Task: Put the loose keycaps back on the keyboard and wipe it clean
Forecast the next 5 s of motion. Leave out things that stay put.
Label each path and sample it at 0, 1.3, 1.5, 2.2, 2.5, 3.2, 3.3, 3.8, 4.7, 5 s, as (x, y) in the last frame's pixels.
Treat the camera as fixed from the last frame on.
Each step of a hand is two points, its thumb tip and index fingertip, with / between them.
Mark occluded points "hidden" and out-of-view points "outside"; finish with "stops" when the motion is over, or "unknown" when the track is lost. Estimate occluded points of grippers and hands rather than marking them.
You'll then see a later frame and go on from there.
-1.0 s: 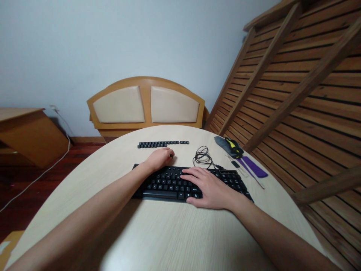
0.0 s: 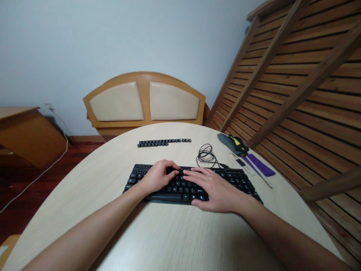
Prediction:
left hand: (177, 172)/(180, 171) (178, 174)/(181, 175) (177, 174)/(181, 175) (177, 173)/(182, 174) (178, 173)/(180, 174) (177, 171)/(179, 171) (176, 170)/(178, 169) (178, 173)/(180, 172) (179, 177)/(183, 179) (178, 177)/(181, 178)

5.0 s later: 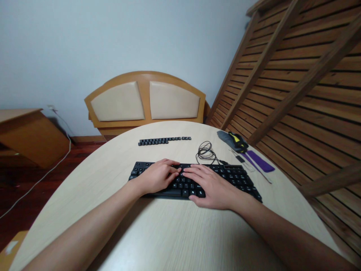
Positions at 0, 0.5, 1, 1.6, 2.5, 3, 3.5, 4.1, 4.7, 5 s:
black keycap: (167, 142) (169, 143) (171, 143) (174, 144) (171, 166) (173, 166) (175, 167) stops
left hand: (178, 174)/(181, 175) (166, 153)/(169, 150) (168, 150)/(169, 149) (173, 150)/(175, 152) (171, 169)/(177, 163) (173, 169)/(174, 165) (173, 170)/(176, 172) (172, 169)/(177, 168) (173, 170)/(178, 169) (173, 170)/(175, 169)

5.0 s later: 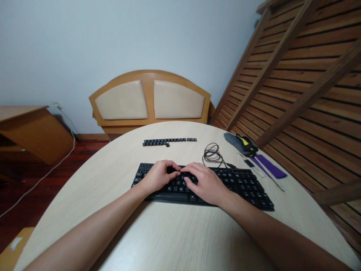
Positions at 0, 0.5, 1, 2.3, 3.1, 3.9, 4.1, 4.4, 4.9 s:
black keycap: (168, 145) (168, 145) (168, 145) (174, 163) (175, 170) stops
left hand: (179, 173)/(181, 171) (180, 173)/(180, 177) (168, 155)/(171, 154) (173, 165)/(176, 161) (173, 173)/(177, 171) stops

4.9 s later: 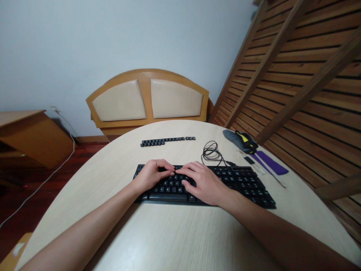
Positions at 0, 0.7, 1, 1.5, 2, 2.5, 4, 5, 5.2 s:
black keycap: (163, 143) (163, 143) (163, 143) (163, 143) (163, 143) hidden (166, 170) (170, 170) (169, 170)
left hand: (173, 173)/(175, 173) (175, 172)/(176, 172) (175, 172)/(175, 172) (175, 168)/(175, 168) (173, 170)/(174, 172) (163, 151)/(166, 147) (165, 172)/(167, 170) (167, 172)/(171, 171) (167, 172)/(170, 172)

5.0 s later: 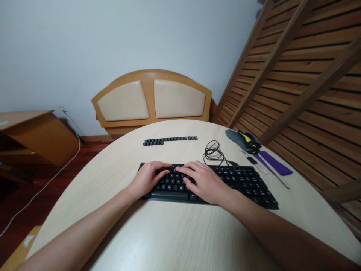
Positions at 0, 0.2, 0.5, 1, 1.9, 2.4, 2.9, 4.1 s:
black keycap: (162, 143) (162, 143) (162, 143) (162, 143) (162, 143) (162, 142) (164, 146) (170, 171)
left hand: (168, 171)/(172, 169) (168, 171)/(171, 171) (169, 171)/(173, 172) (169, 176)/(173, 175) (174, 179)/(176, 175) (160, 145)/(163, 142) (161, 148)/(165, 146) (168, 172)/(173, 171)
right hand: (184, 179)/(175, 170) (184, 179)/(175, 169) (185, 179)/(175, 168) (184, 179)/(175, 169) (190, 173)/(185, 171) stops

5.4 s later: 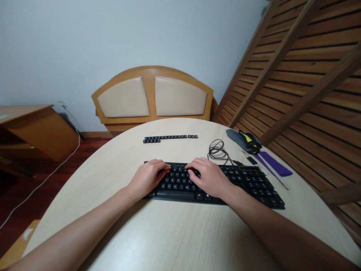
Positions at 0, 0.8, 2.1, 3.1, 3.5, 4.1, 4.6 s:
black keycap: (159, 141) (159, 141) (159, 141) (161, 160) (163, 165) (164, 168) (164, 168)
left hand: (168, 170)/(170, 171) (171, 182)/(172, 175) (157, 145)/(162, 140) (161, 159)/(165, 159) (162, 166)/(166, 162) (163, 169)/(167, 166) (163, 169)/(168, 167)

